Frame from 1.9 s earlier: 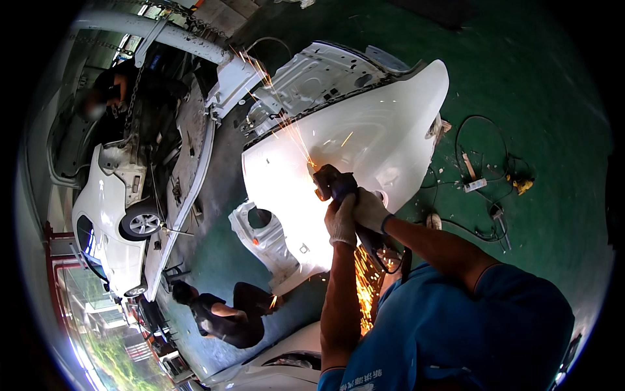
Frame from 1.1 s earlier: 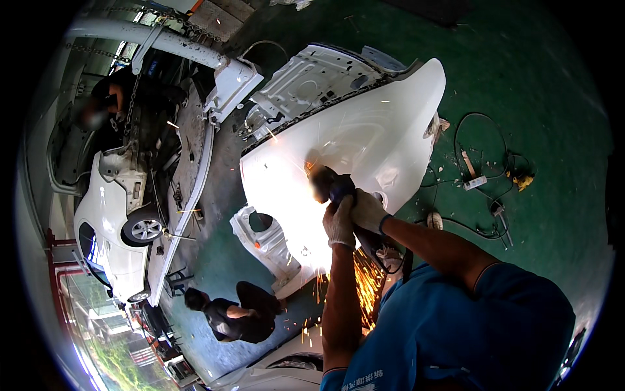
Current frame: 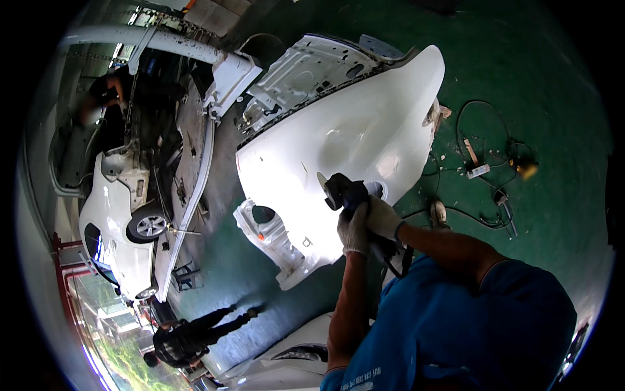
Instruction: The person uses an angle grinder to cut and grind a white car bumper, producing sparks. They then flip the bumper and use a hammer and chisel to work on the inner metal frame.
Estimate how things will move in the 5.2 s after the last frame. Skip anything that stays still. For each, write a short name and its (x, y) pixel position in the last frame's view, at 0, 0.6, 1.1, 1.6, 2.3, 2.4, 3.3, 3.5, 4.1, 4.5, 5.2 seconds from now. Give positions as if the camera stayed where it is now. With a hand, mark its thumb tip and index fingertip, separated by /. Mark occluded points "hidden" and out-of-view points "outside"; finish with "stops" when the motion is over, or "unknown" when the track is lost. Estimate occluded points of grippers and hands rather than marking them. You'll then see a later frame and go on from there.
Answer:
blue and black angle grinder: (355, 197) (361, 195) (342, 183) (341, 179) (341, 178) (340, 177) (338, 175) (338, 175) (337, 172) (336, 172) (332, 164)
left hand: (362, 204)/(358, 204) (369, 203)/(364, 201) (348, 191)/(346, 190) (346, 187)/(344, 185) (346, 186)/(345, 184) (345, 186)/(344, 184) (343, 183)/(342, 182) (343, 184)/(342, 180) (342, 181)/(342, 178) (342, 180)/(341, 179) (339, 173)/(338, 170)
right hand: (360, 213)/(366, 205) (367, 211)/(370, 204) (348, 201)/(352, 193) (350, 199)/(350, 191) (346, 196)/(352, 188) (345, 195)/(352, 188) (344, 194)/(349, 185) (344, 193)/(350, 185) (343, 190)/(349, 183) (343, 192)/(348, 184) (340, 182)/(345, 175)

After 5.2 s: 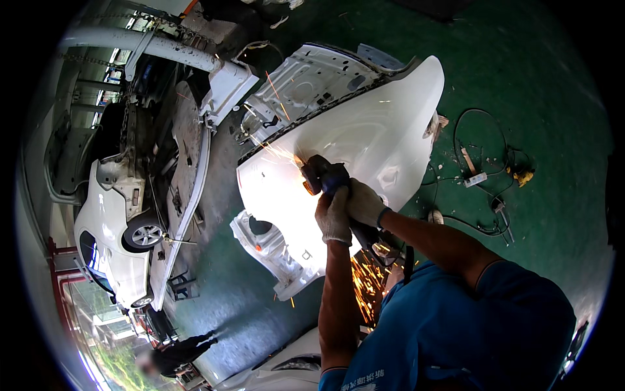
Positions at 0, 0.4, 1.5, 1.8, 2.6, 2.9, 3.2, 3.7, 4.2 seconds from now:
blue and black angle grinder: (334, 179) (333, 177) (336, 179) (335, 176) (331, 173) (331, 170) (329, 166) (326, 160) (324, 160)
left hand: (341, 189)/(340, 185) (340, 186)/(340, 183) (343, 189)/(341, 187) (342, 187)/(339, 185) (337, 183)/(337, 180) (338, 180)/(336, 177) (336, 176)/(335, 172) (333, 171)/(332, 168) (330, 170)/(331, 167)
right hand: (342, 197)/(347, 190) (340, 196)/(347, 189) (343, 196)/(349, 189) (343, 194)/(349, 188) (338, 190)/(345, 184) (337, 189)/(344, 181) (334, 184)/(342, 179) (333, 180)/(339, 174) (331, 178)/(337, 173)

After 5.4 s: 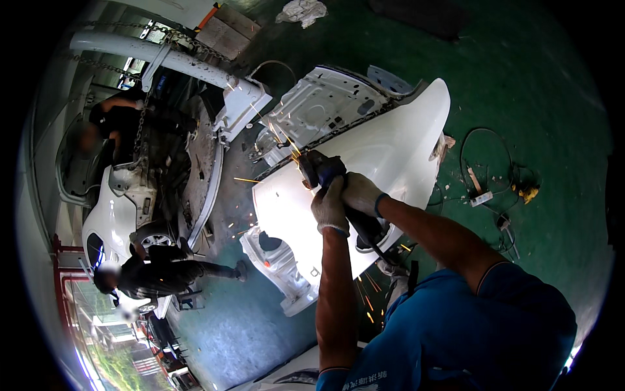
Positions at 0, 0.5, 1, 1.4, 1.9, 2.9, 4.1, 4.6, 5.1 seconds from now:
blue and black angle grinder: (331, 171) (327, 166) (325, 161) (325, 160) (324, 152) (322, 157) (323, 157) (325, 163) (411, 118)
left hand: (336, 178)/(337, 180) (333, 169)/(335, 175) (330, 162)/(332, 165) (331, 161)/(331, 163) (330, 153)/(328, 155) (318, 155)/(320, 150) (310, 150)/(317, 147) (305, 156)/(313, 153) (354, 364)/(350, 352)
right hand: (339, 194)/(343, 190) (336, 187)/(339, 190) (334, 179)/(337, 185) (336, 177)/(338, 181) (337, 175)/(342, 174) (329, 171)/(328, 172) (316, 164)/(315, 170) (311, 170)/(311, 172) (400, 120)/(401, 126)

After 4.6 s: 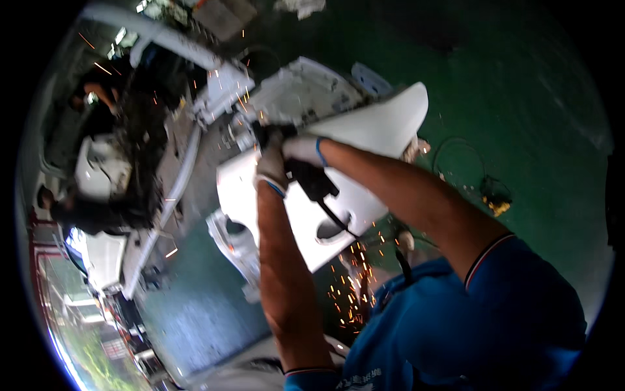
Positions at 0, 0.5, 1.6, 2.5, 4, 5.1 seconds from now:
blue and black angle grinder: (291, 152) (378, 118) (376, 117) (380, 87) (375, 103) (366, 240)
left hand: (273, 144)/(282, 141) (303, 352)/(300, 340) (332, 319)/(323, 319) (352, 246)/(342, 243) (331, 274)/(334, 274) (358, 262)/(361, 253)
right hand: (276, 157)/(277, 159) (366, 118)/(368, 124) (375, 119)/(372, 123) (379, 92)/(376, 95) (372, 108)/(369, 112) (360, 259)/(365, 247)

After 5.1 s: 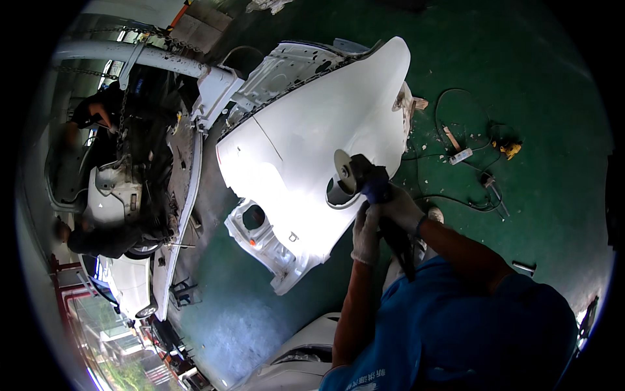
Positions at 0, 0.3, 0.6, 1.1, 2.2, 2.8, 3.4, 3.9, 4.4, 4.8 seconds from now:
blue and black angle grinder: (375, 186) (381, 197) (384, 198) (355, 194) (354, 192) (386, 204) (343, 191) (331, 178) (321, 173) (318, 168)
left hand: (371, 208)/(374, 201) (387, 206)/(388, 205) (391, 206)/(391, 205) (363, 200)/(361, 201) (362, 194)/(359, 196) (373, 246)/(376, 245) (350, 195)/(349, 196) (336, 179)/(336, 183) (327, 177)/(327, 179) (323, 173)/(324, 175)
right hand: (372, 206)/(376, 195) (383, 214)/(384, 201) (389, 213)/(390, 202) (358, 214)/(357, 206) (361, 208)/(360, 200) (380, 222)/(384, 212) (349, 205)/(353, 197) (338, 192)/(342, 185) (329, 188)/(334, 181) (328, 182)/(333, 177)

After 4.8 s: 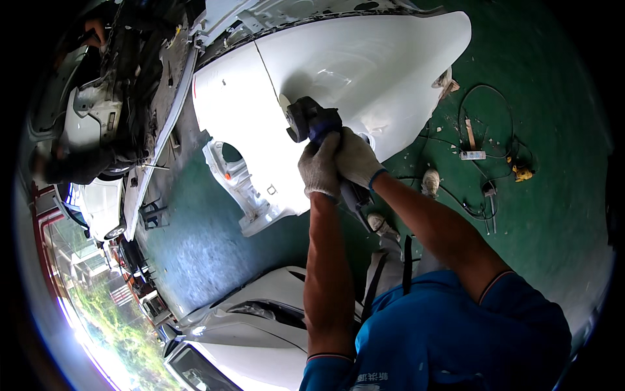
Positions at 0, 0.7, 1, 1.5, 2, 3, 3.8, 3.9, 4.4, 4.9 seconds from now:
blue and black angle grinder: (324, 126) (324, 123) (324, 121) (323, 122) (321, 120) (324, 137) (341, 158) (346, 161) (345, 161) (327, 140)
left hand: (330, 135)/(329, 136) (330, 134)/(329, 134) (330, 132)/(329, 132) (328, 131)/(329, 131) (327, 129)/(327, 128) (328, 144)/(330, 143) (347, 169)/(345, 167) (351, 172)/(350, 171) (351, 170)/(348, 170) (334, 149)/(335, 151)
right hand: (332, 148)/(339, 140) (331, 148)/(339, 138) (330, 146)/(339, 137) (330, 145)/(338, 136) (328, 141)/(336, 134) (331, 159)/(340, 151) (345, 180)/(352, 170) (348, 184)/(353, 174) (346, 183)/(353, 174) (335, 164)/(342, 155)

